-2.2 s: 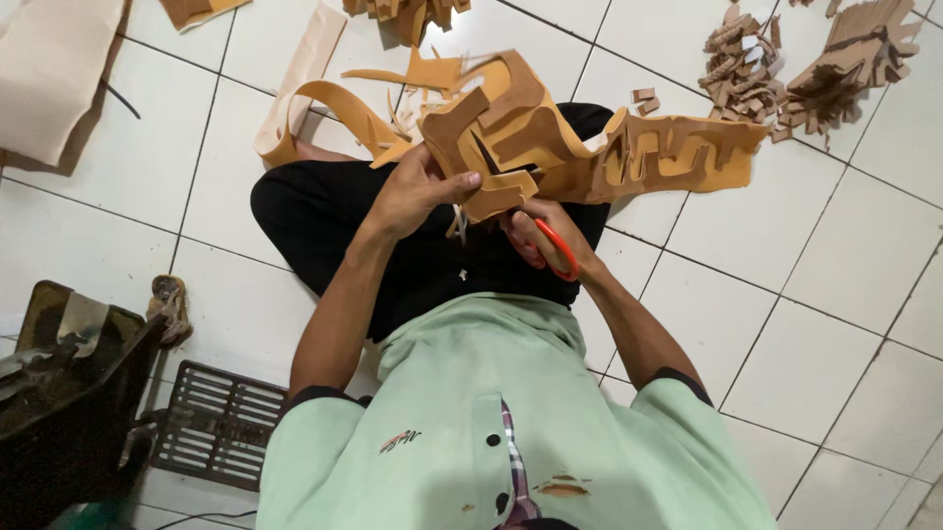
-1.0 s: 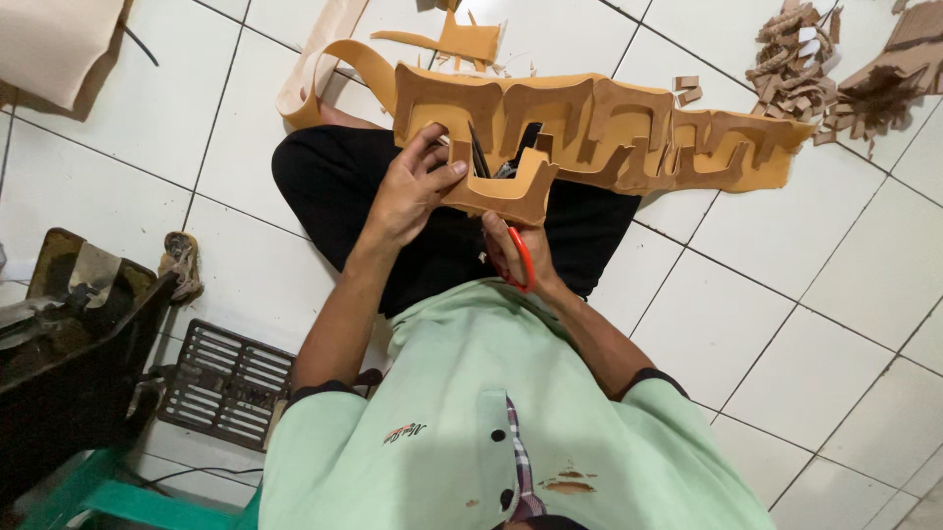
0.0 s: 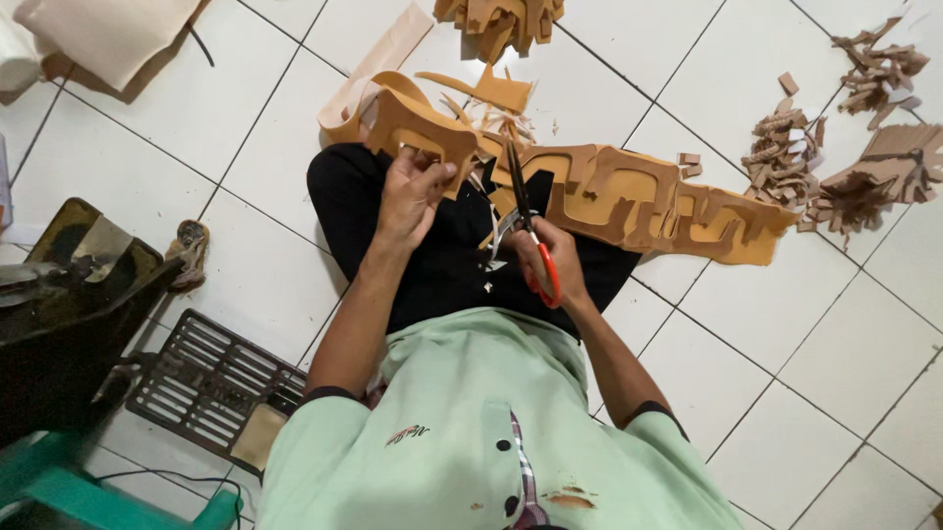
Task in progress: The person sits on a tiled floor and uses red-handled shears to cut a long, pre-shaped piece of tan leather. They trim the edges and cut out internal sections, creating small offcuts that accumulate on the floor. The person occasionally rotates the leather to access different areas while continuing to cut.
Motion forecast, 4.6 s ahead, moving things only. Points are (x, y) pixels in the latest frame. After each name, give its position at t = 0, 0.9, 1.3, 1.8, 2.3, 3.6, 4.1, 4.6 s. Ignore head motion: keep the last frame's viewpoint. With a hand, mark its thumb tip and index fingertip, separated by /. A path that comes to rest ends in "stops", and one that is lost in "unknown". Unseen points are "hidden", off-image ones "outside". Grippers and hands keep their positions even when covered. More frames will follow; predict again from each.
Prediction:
red-handled shears: (528, 224) (531, 243) (526, 253) (524, 252) (525, 230) (537, 271) (531, 284) (519, 267)
U-shaped tan leather piece: (423, 130) (444, 141) (447, 155) (477, 181) (482, 204) hidden hidden hidden
left hand: (445, 163)/(438, 138) (465, 187)/(467, 162) (463, 179)/(466, 158) (479, 186)/(483, 163) (476, 184)/(479, 159) (502, 142)/(496, 146) (510, 122)/(509, 118) (500, 177)/(504, 173)
right hand: (519, 231)/(516, 244) (524, 242)/(507, 247) (517, 254)/(510, 266) (514, 248)/(502, 262) (521, 229)/(502, 239) (530, 269)/(519, 280) (517, 276)/(515, 287) (512, 264)/(500, 262)

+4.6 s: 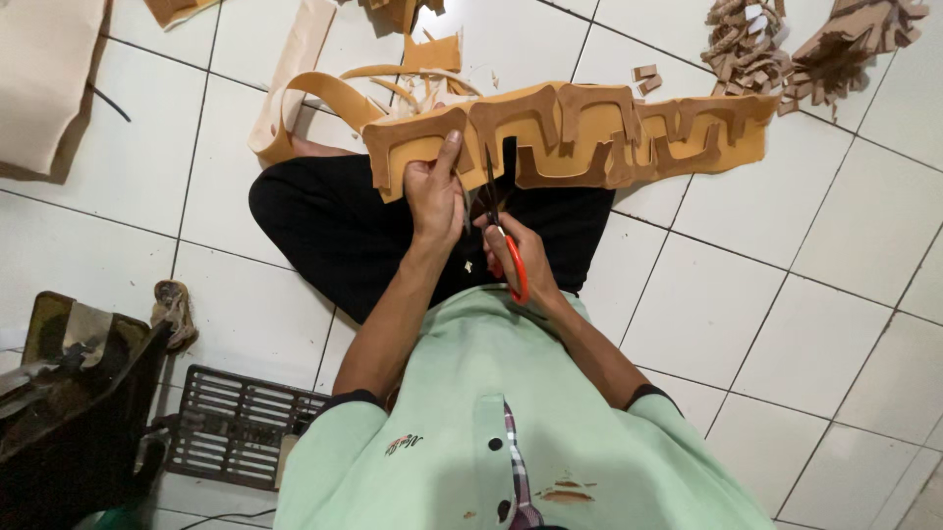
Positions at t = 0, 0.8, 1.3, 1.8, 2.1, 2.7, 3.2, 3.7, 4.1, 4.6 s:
red-handled shears: (498, 227) (500, 200) (506, 206) (515, 215) (514, 213) (517, 213) (515, 196) (523, 211) (568, 197) (557, 235)
long tan leather strip: (575, 135) (594, 133) (623, 133) stops
U-shaped tan leather piece: hidden (428, 152) (414, 149) (415, 141) (418, 133) (452, 156) (458, 179) (442, 193) outside hidden
left hand: (450, 135)/(454, 130) (447, 146)/(454, 138) (445, 151)/(446, 131) (455, 175)/(448, 118) (448, 149)/(441, 118) (452, 143)/(449, 118) (458, 158)/(460, 138) (455, 172)/(454, 162) outside (506, 179)/(507, 191)
right hand: (489, 226)/(477, 227) (491, 197)/(489, 223) (498, 210)/(491, 225) (513, 220)/(499, 228) (507, 220)/(501, 234) (503, 215)/(494, 223) (514, 205)/(498, 218) (519, 215)/(519, 236) (576, 189)/(549, 212) (561, 233)/(538, 247)

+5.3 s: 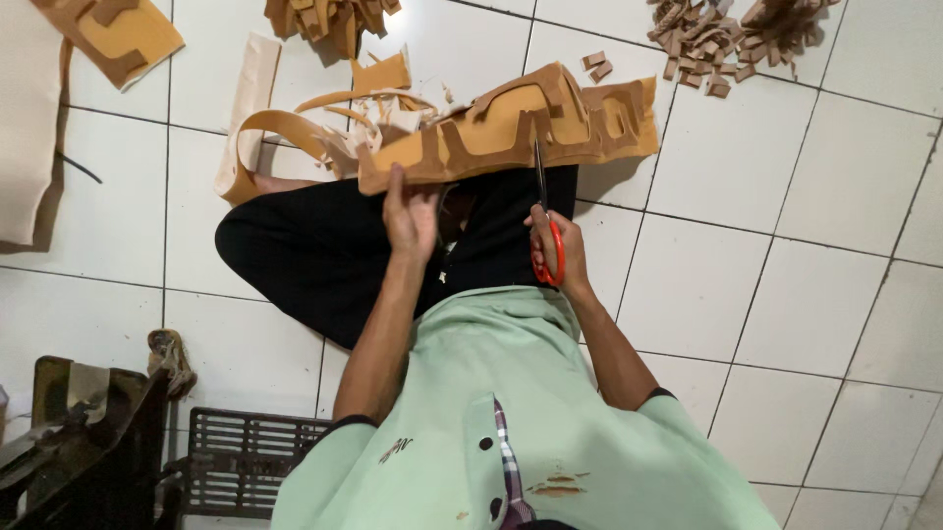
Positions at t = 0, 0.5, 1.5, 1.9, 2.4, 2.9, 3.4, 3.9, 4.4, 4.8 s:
red-handled shears: (545, 215) (500, 255) (501, 206) (509, 201) (526, 191) (502, 206) (483, 227) (463, 223) (477, 200) (481, 173)
long tan leather strip: (516, 130) (509, 122) (516, 118) (505, 127) (510, 127) (503, 119) (463, 114) (454, 119) (447, 126) (472, 112)
left hand: (395, 163)/(400, 145) (438, 150)/(428, 132) (435, 157)/(442, 154) (428, 171)/(432, 146) (428, 184)/(432, 155) (426, 171)/(424, 141) (375, 151)/(369, 124) (398, 175)/(383, 140) (380, 196)/(373, 167) (355, 193)/(358, 167)
right hand: (535, 206)/(527, 227) (486, 252)/(481, 254) (493, 206)/(494, 233) (501, 203)/(500, 226) (518, 206)/(544, 213) (479, 203)/(482, 223) (468, 230)/(468, 241) (438, 215)/(443, 234) (466, 209)/(463, 210) (473, 180)/(485, 190)

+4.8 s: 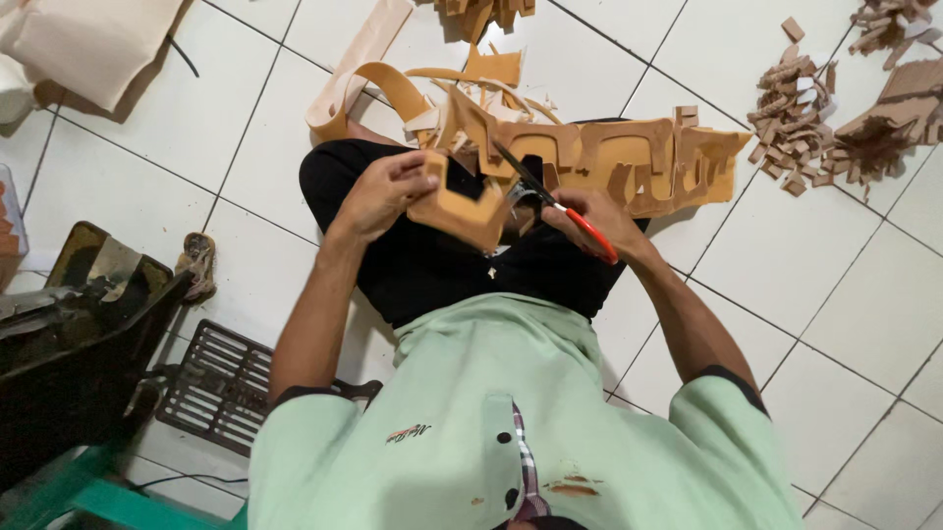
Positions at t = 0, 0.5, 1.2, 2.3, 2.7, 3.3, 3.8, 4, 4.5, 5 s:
red-handled shears: (556, 206) (525, 197) (535, 217) (534, 218) (540, 214) (555, 236) (549, 241) (538, 251) (532, 258) (523, 277)
long tan leather strip: (597, 162) (597, 162) (597, 162) (597, 162) (597, 162) (597, 162) (610, 156) (616, 161) (621, 160) (606, 161)
U-shaped tan leather piece: (460, 213) (422, 105) (439, 123) (487, 173) (476, 186) outside hidden hidden hidden hidden
left hand: (436, 181)/(445, 157) (442, 111)/(450, 102) (468, 164)/(466, 140) (476, 147)/(475, 121) (481, 160)/(485, 130) (478, 2)/(454, 9) (501, 118)/(475, 111) (492, 135)/(485, 115) (483, 119)/(489, 112) (489, 133)/(492, 123)
right hand: (547, 210)/(552, 222) (514, 200)/(505, 208) (530, 221)/(510, 224) (521, 215)/(513, 221) (540, 221)/(520, 230) (560, 235)/(540, 253) (544, 244)/(532, 259) (529, 251)/(522, 266) (521, 260)/(519, 274) (508, 282)/(514, 279)

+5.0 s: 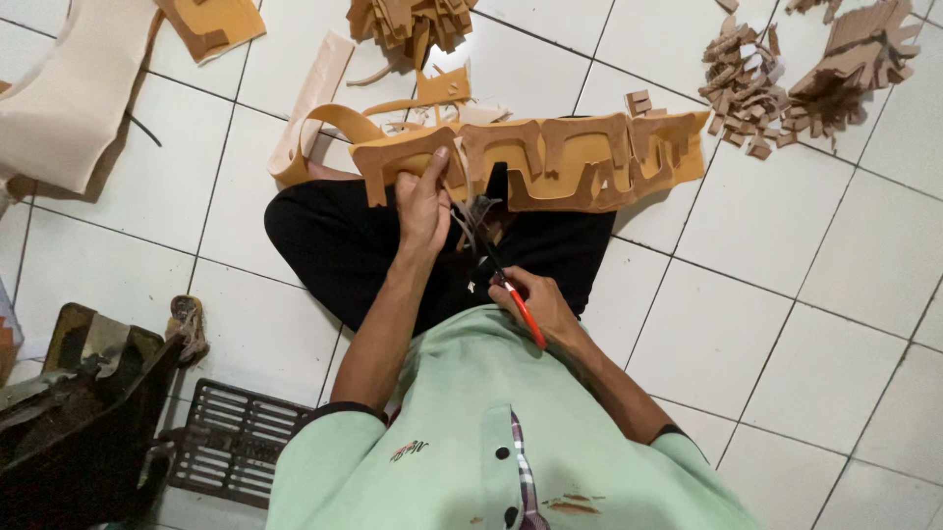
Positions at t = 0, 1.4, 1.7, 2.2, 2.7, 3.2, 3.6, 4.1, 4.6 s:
red-handled shears: (505, 283) (502, 255) (495, 237) (497, 242) (513, 251) (511, 252) (512, 253) (515, 243) (532, 238)
long tan leather strip: (542, 159) (553, 172) (563, 170) (589, 167) stops
U-shaped tan leather piece: hidden hidden (427, 193) (409, 191) (415, 180) (441, 193) (451, 202) (458, 219) (436, 98)
left hand: (443, 150)/(445, 140) (446, 178)/(451, 168) (451, 183)/(454, 179) (438, 192)/(438, 189) (449, 214)/(445, 166) (457, 199)/(457, 183) (442, 188)/(444, 172) (456, 198)/(461, 175) (413, 80)/(417, 55)
right hand: (491, 290)/(498, 286) (490, 255)/(491, 274) (487, 235)/(485, 257) (490, 248)/(481, 252) (507, 258)/(492, 262) (499, 253)/(488, 256) (501, 255)/(488, 260) (512, 246)/(497, 259) (535, 240)/(518, 259)

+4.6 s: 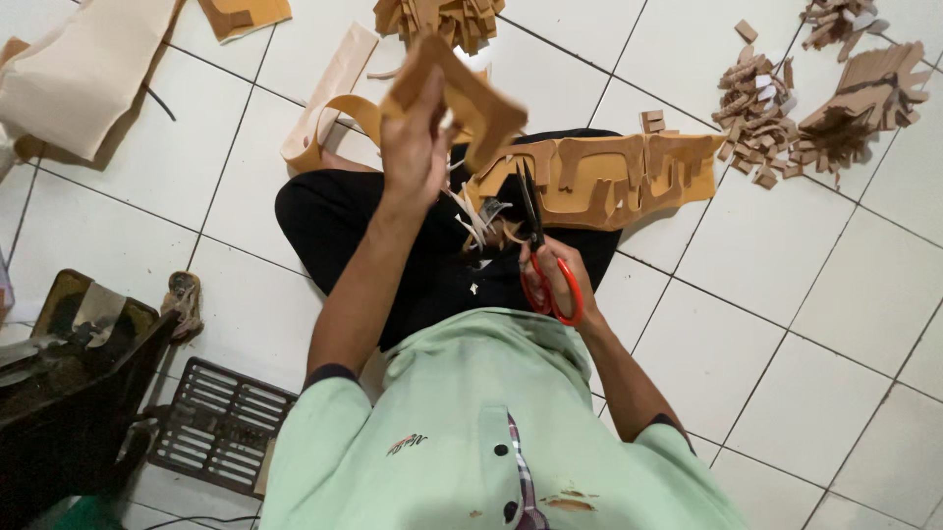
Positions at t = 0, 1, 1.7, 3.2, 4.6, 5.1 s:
red-handled shears: (539, 243) (587, 269) (664, 211) (558, 247) (567, 247) (549, 269)
long tan leather strip: (604, 177) (587, 168) (565, 136) (563, 170) (572, 167) (551, 159)
left hand: (436, 75)/(441, 51) (538, 179)/(545, 176) (505, 149)/(501, 132) (514, 187)/(519, 174) (517, 198)/(518, 167) (481, 165)/(484, 134)
right hand: (543, 246)/(524, 263) (589, 263)/(566, 278) (641, 203)/(637, 209) (554, 246)/(545, 270) (555, 237)/(541, 260) (534, 263)/(525, 273)

